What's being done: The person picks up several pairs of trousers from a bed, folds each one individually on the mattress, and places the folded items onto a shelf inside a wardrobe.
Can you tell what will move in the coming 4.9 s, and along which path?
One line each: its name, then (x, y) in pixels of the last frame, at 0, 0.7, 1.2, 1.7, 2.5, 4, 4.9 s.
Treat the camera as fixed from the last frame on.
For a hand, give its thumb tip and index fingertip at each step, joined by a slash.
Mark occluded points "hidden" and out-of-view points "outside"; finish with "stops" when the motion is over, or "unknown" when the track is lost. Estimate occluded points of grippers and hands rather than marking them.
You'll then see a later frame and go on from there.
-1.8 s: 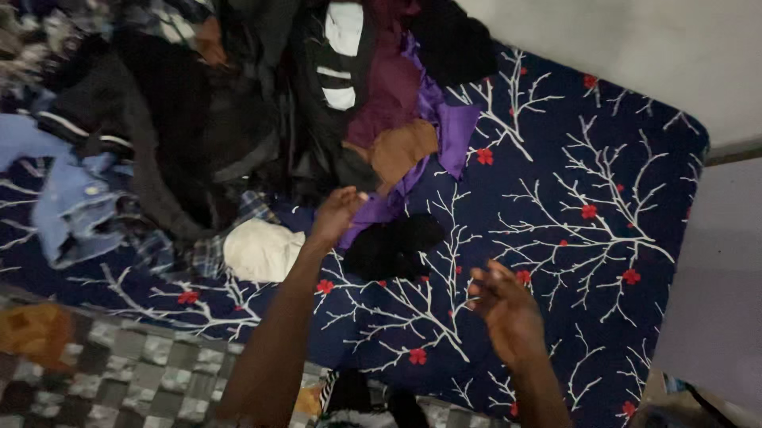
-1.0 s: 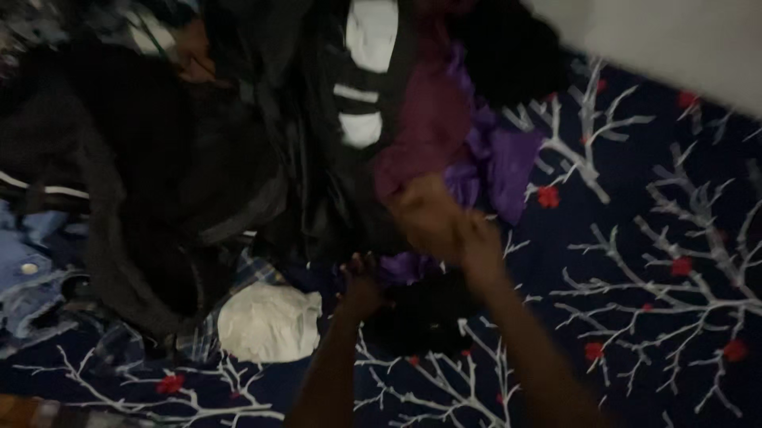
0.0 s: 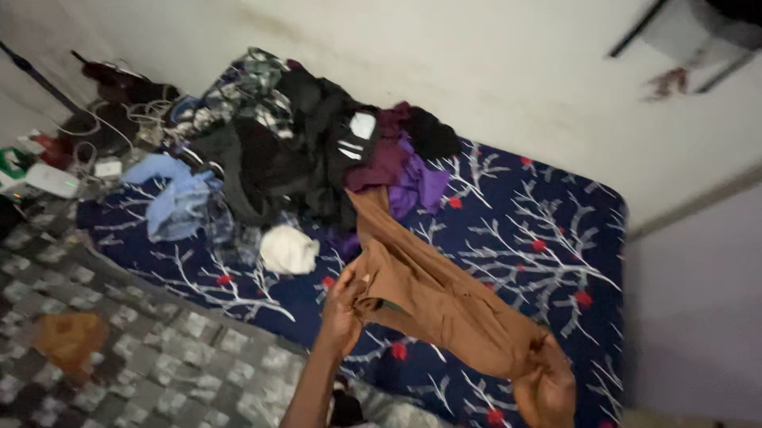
brown trousers: (438, 297) outside outside outside outside outside outside
left hand: (365, 276)/(369, 254) outside/(481, 393) (448, 414)/(447, 383) outside outside outside outside
right hand: (532, 349)/(529, 328) outside/(552, 419) outside outside outside outside outside

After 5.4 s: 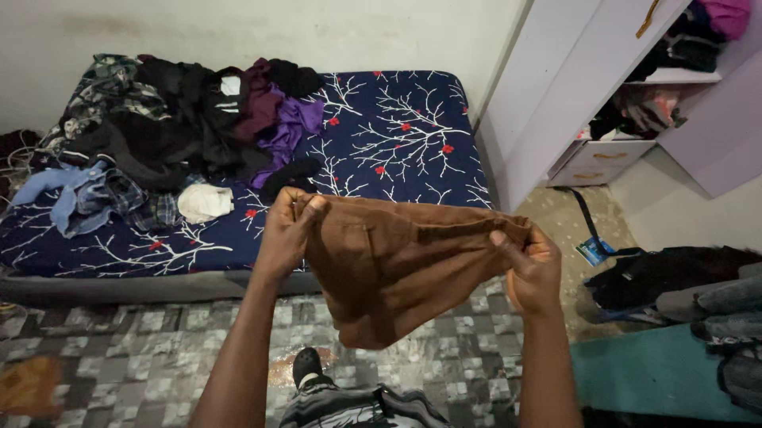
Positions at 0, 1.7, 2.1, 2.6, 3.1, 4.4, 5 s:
brown trousers: (391, 262) (386, 144) (386, 155) (378, 158) (378, 163) (387, 173) (389, 175)
left hand: (317, 199)/(312, 203) (338, 148)/(339, 152) (336, 150)/(337, 159) (345, 156)/(342, 158) (342, 156)/(347, 165) (353, 175)/(350, 183) (360, 192)/(356, 205)
right hand: (497, 235)/(498, 221) (409, 134)/(418, 143) (411, 151)/(418, 159) (408, 156)/(409, 162) (414, 167)/(414, 172) (412, 186)/(417, 190) (414, 204)/(416, 210)

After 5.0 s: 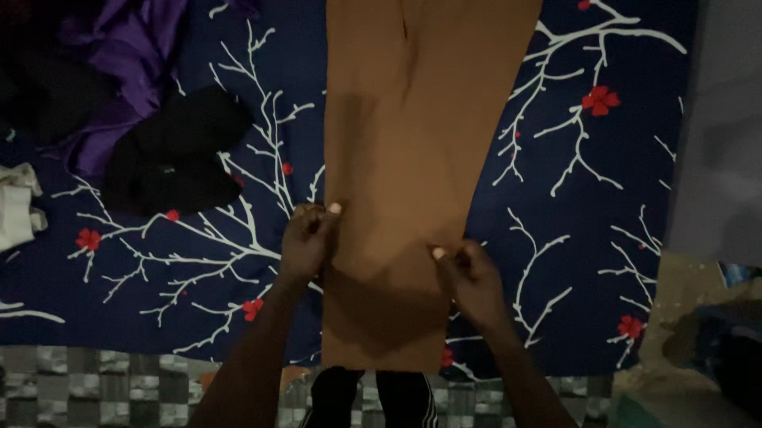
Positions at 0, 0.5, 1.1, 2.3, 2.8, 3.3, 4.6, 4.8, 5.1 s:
brown trousers: (402, 166) (407, 190) (418, 224) (401, 263) (390, 279) (401, 156) (394, 142) (394, 146) (400, 154)
left hand: (334, 206)/(324, 227) (341, 304)/(343, 324) (367, 351)/(364, 363) outside (355, 371)/(363, 355) (355, 133)/(351, 114) (328, 93)/(315, 101) (328, 138)/(318, 166) (316, 169)/(324, 193)
right hand: (439, 253)/(440, 254) (420, 340)/(425, 330) (424, 386)/(424, 381) outside (430, 403)/(440, 351) (463, 117)/(492, 88) (437, 142)/(451, 118) (439, 144)/(452, 123) (452, 199)/(482, 181)

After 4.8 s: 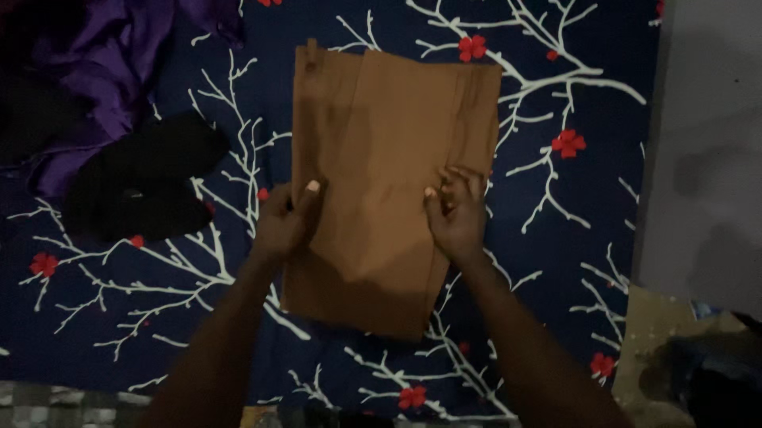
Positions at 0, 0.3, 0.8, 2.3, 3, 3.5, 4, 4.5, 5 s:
brown trousers: (383, 190) (390, 199) (379, 238) (365, 324) (373, 306) (374, 294) (375, 301) (386, 294) (367, 296)
left hand: (317, 180)/(305, 207) (303, 212)/(309, 235) (309, 319)/(304, 302) (311, 310)/(329, 292) (321, 284)/(309, 270) (308, 270)/(299, 259) (315, 255)/(301, 236) (353, 287)/(336, 252) (313, 280)/(276, 257)
right hand: (428, 190)/(441, 170) (441, 246)/(471, 229) (393, 347)/(410, 343) (470, 367)/(444, 370) (428, 309)/(448, 302) (439, 317)/(454, 310) (438, 262)/(457, 262) (406, 309)/(429, 282) (417, 307)/(446, 293)

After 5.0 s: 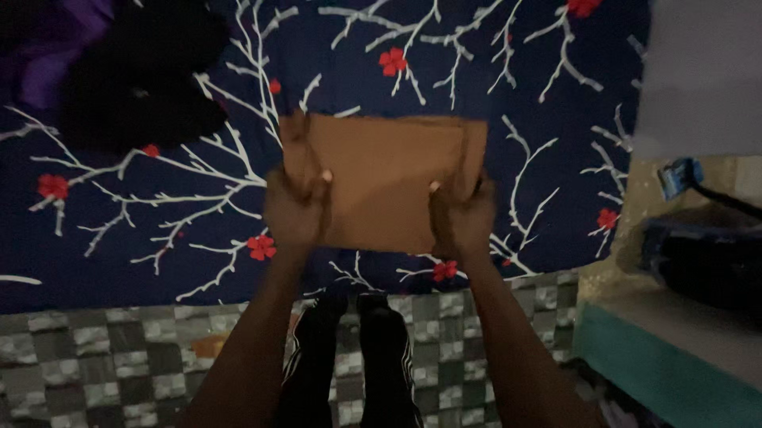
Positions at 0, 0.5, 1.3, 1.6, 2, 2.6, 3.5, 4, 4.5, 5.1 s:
brown trousers: (383, 184) (414, 311) outside outside outside outside outside outside hidden hidden
left hand: (328, 174)/(285, 161) (261, 344)/(303, 299) outside outside outside outside unknown
right hand: (434, 185)/(458, 172) (566, 358)/(523, 298) outside outside outside outside outside outside unknown

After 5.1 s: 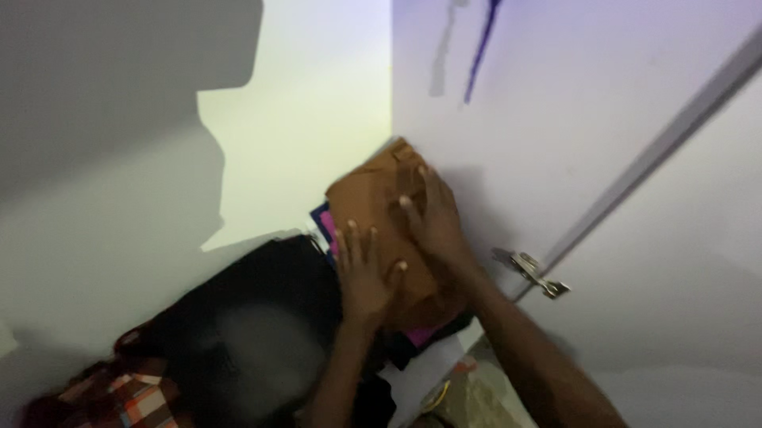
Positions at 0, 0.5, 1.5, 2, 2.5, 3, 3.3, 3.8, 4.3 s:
brown trousers: (393, 232) (407, 246) (461, 229) (461, 229) (461, 229) (461, 229) (461, 229) (461, 229) hidden
left hand: (403, 264)/(370, 231) (403, 259)/(383, 242) (421, 376)/(398, 342) outside outside outside outside unknown
right hand: (403, 202)/(426, 171) (392, 196)/(402, 175) (468, 361)/(474, 340) (515, 412)/(498, 401) outside outside outside outside outside

